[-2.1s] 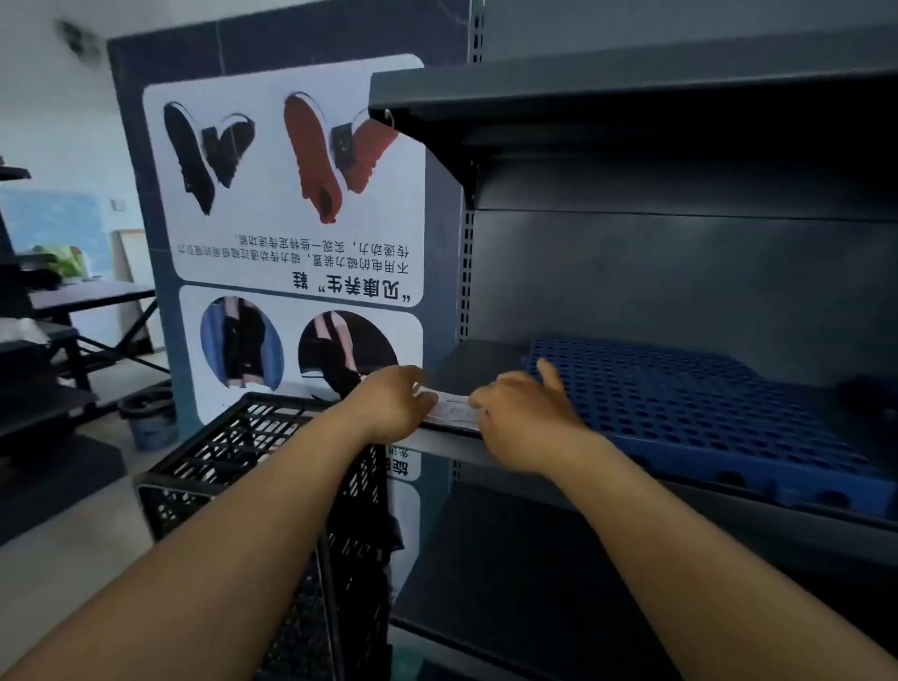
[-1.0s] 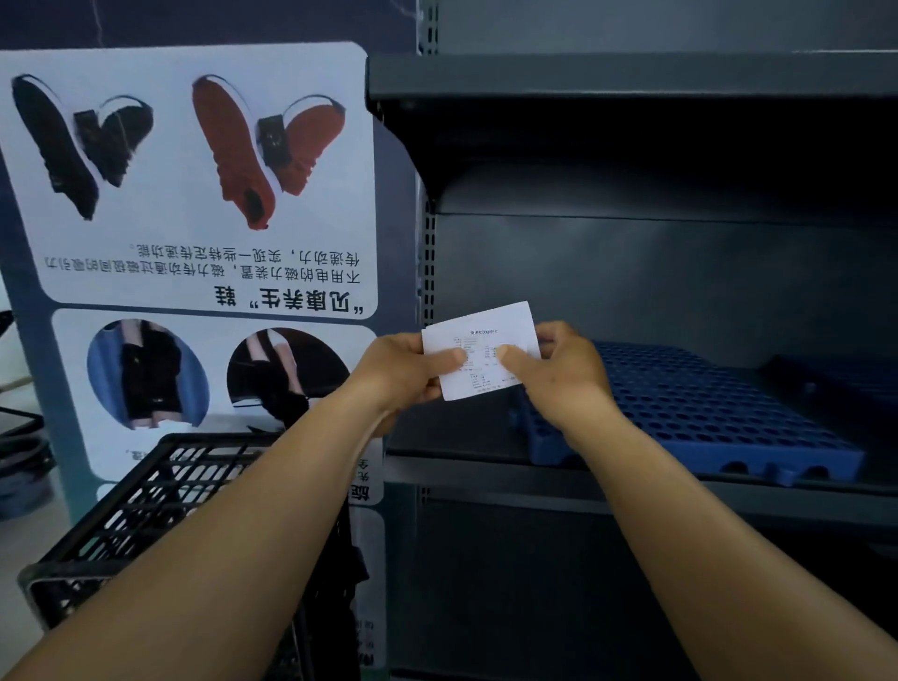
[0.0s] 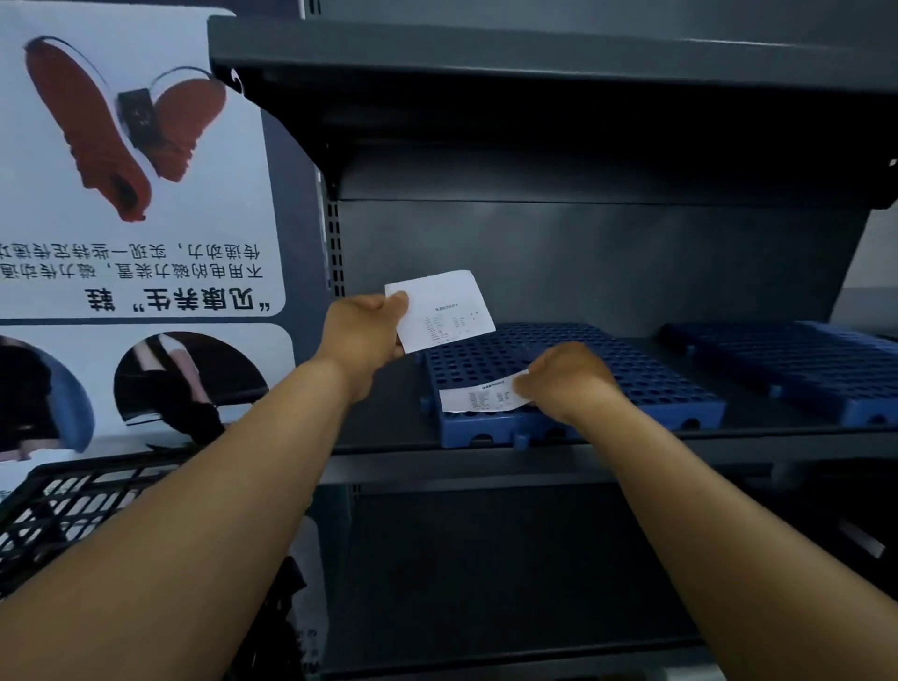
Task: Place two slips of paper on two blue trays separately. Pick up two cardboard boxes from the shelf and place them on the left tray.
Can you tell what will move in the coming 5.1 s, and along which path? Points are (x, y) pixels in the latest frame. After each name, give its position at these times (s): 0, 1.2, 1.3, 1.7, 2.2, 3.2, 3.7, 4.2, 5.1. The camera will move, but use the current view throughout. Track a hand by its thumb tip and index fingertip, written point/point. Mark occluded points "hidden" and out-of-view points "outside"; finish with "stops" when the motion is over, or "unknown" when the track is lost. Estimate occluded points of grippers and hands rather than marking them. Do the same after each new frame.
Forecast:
white paper slip: (441, 309) (813, 350) (819, 356) (810, 385) (807, 377) stops
left hand: (402, 292)/(416, 315) (802, 328)/(792, 341) (813, 333)/(804, 331) (807, 361)/(791, 349) (840, 336)/(820, 351) unknown
right hand: (527, 385)/(543, 389) outside outside outside/(884, 375) outside unknown

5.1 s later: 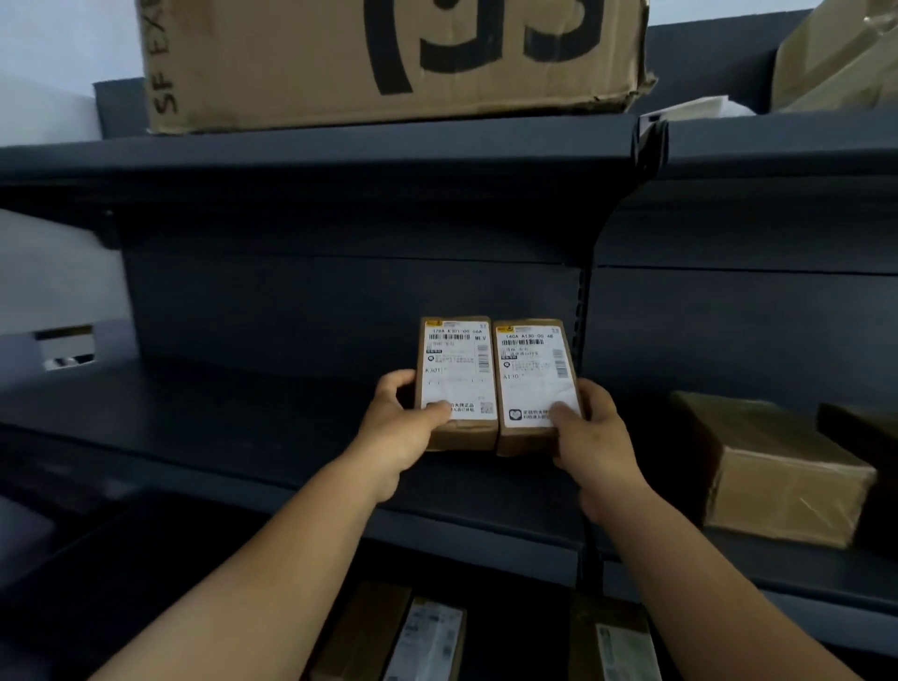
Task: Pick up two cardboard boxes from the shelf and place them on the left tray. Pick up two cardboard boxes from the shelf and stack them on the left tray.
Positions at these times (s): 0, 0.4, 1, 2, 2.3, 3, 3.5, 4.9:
small labeled cardboard box: (457, 382) (275, 391) hidden hidden hidden hidden hidden hidden
small labeled cardboard box: (535, 385) (379, 380) hidden hidden hidden hidden hidden hidden
left hand: (450, 408)/(420, 373) (262, 420)/(219, 375) unknown
right hand: (555, 403)/(564, 374) (409, 396)/(421, 356) unknown

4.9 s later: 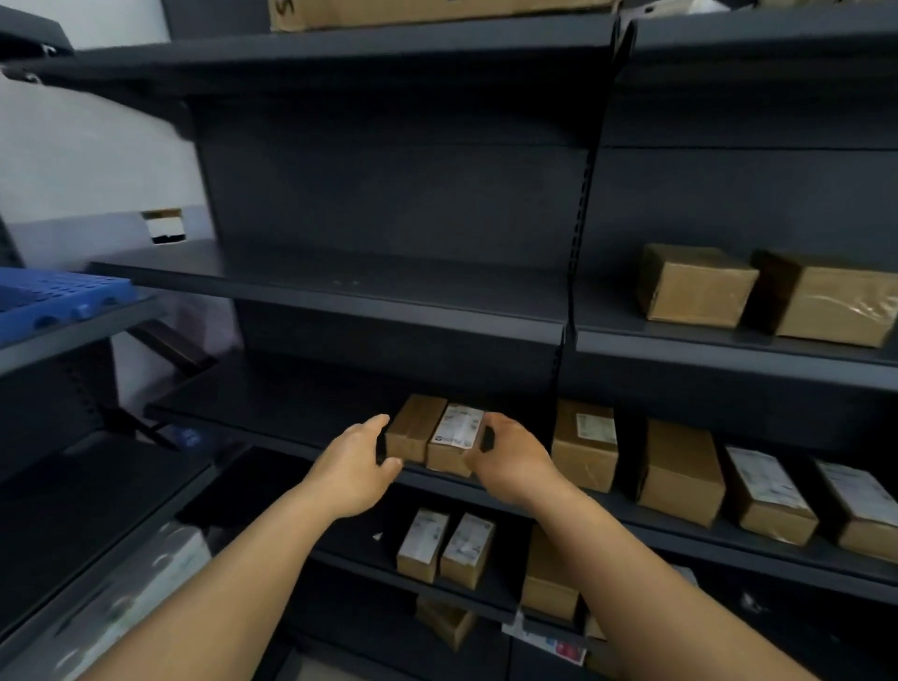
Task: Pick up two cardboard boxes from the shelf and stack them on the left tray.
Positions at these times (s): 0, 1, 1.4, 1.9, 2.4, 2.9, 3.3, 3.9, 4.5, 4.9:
small labeled cardboard box: (415, 428) (424, 418) (418, 400) (436, 400) (411, 411) (420, 415) (402, 397) (282, 391) outside hidden
small labeled cardboard box: (456, 438) (463, 429) (461, 427) (466, 423) (465, 425) (459, 422) (445, 399) (352, 372) outside hidden
left hand: (402, 452)/(385, 402) (421, 418)/(407, 416) (416, 419)/(404, 380) (426, 426)/(428, 393) (420, 415)/(396, 395) (422, 413)/(414, 414) (393, 401)/(385, 395) (269, 414)/(245, 393) outside unknown
right hand: (464, 450)/(481, 411) (451, 440)/(481, 429) (454, 438)/(481, 425) (458, 439)/(487, 422) (456, 428)/(489, 433) (456, 429)/(474, 428) (452, 412)/(466, 401) (369, 389)/(375, 364) outside outside

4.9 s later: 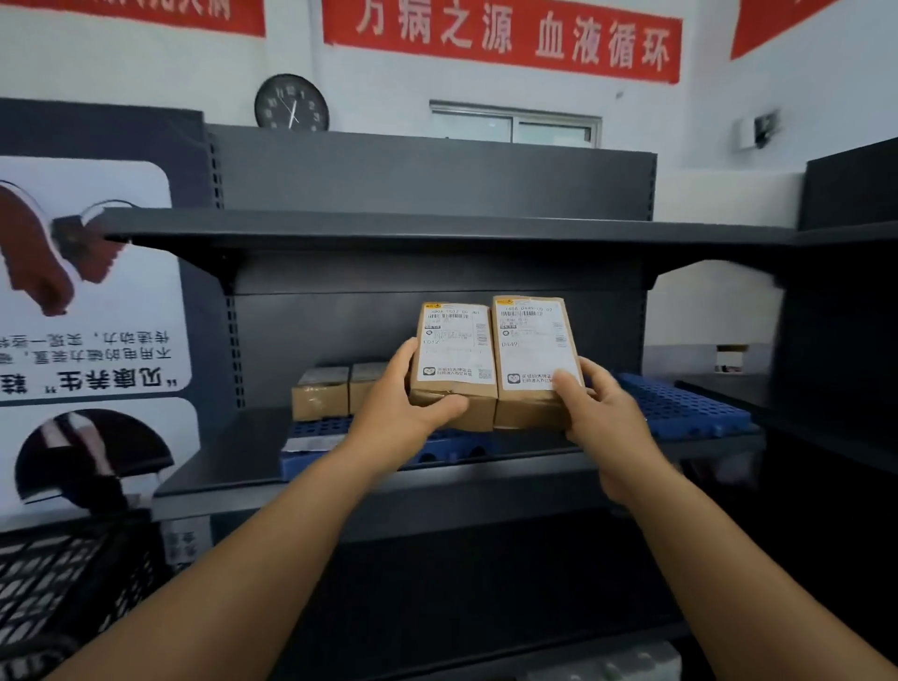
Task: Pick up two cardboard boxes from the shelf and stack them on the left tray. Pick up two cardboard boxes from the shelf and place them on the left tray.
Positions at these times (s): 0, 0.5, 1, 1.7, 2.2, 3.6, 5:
small labeled cardboard box: (455, 362) (343, 338) (322, 353) (320, 358) (311, 362) stops
small labeled cardboard box: (535, 359) (408, 336) (375, 346) (374, 352) stops
left hand: (464, 395)/(434, 332) (342, 332)/(314, 306) (318, 334)/(296, 336) (325, 343)/(281, 343) (411, 421)/(394, 377) unknown
right hand: (559, 367)/(566, 347) (423, 328)/(436, 326) (372, 335)/(387, 337) (373, 337)/(399, 345) (442, 410)/(483, 387) unknown

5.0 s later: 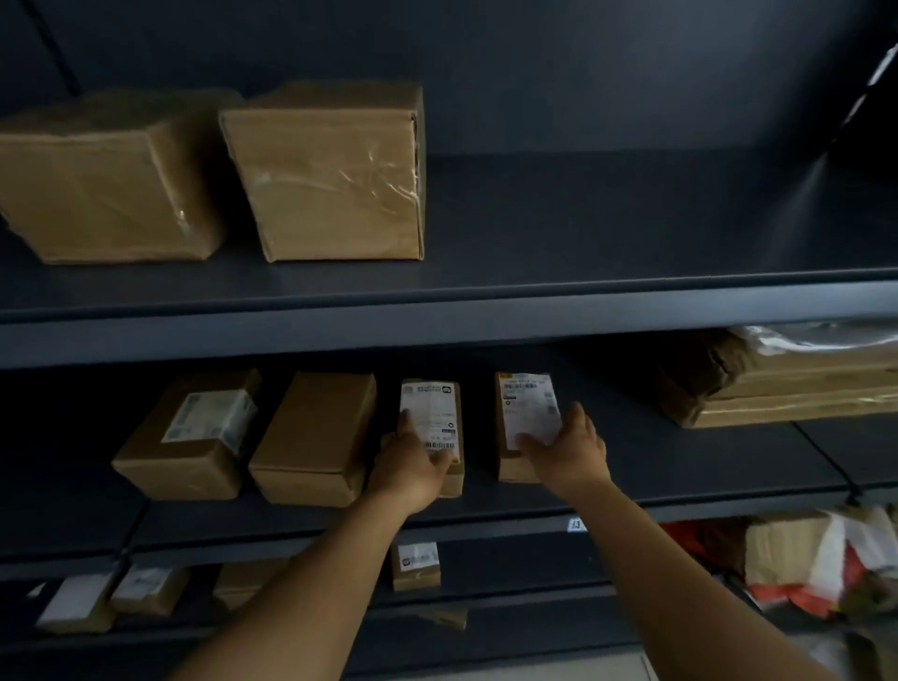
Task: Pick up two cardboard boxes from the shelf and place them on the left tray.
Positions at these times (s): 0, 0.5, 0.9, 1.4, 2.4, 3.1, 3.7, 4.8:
small labeled cardboard box: (431, 434) (455, 426) (449, 399) (269, 454) hidden hidden hidden hidden
small labeled cardboard box: (529, 423) (517, 420) (517, 388) (379, 409) hidden hidden hidden hidden
left hand: (450, 448)/(411, 406) (465, 443)/(437, 430) (452, 434)/(405, 398) (272, 469)/(232, 434) unknown
right hand: (517, 435)/(570, 404) (517, 446)/(533, 414) (524, 414)/(535, 375) (402, 418)/(415, 383) unknown

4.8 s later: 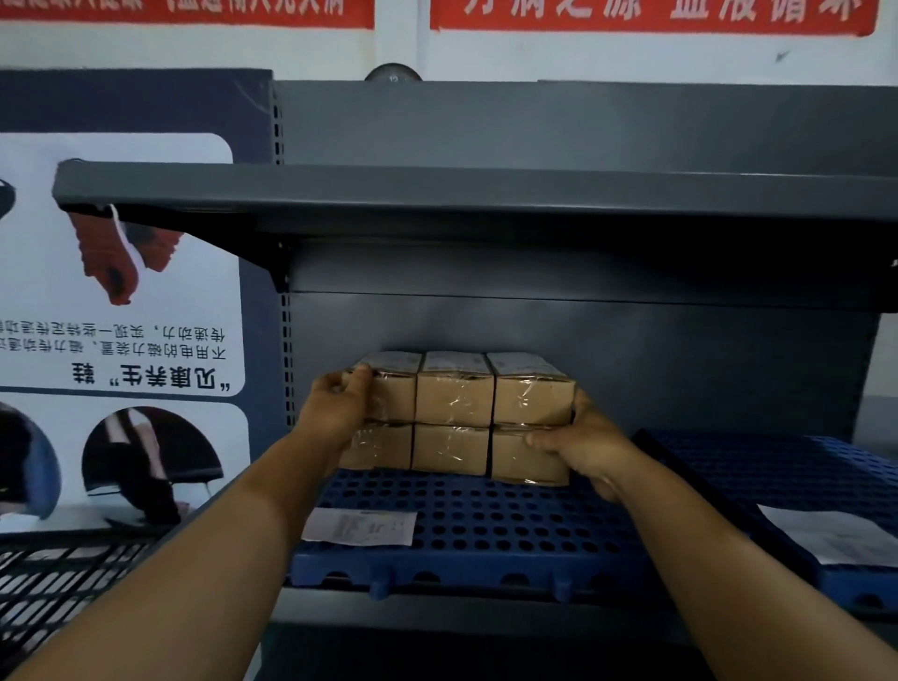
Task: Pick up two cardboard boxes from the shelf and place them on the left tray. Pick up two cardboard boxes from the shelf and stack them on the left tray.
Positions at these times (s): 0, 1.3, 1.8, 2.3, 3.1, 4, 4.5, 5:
left hand: (363, 360)/(349, 375) (394, 387)/(365, 381) (399, 406)/(356, 389) (677, 613)/(625, 497) unknown
right hand: (518, 441)/(543, 388) (523, 409)/(568, 389) (532, 427)/(612, 406) (754, 662)/(818, 573) unknown

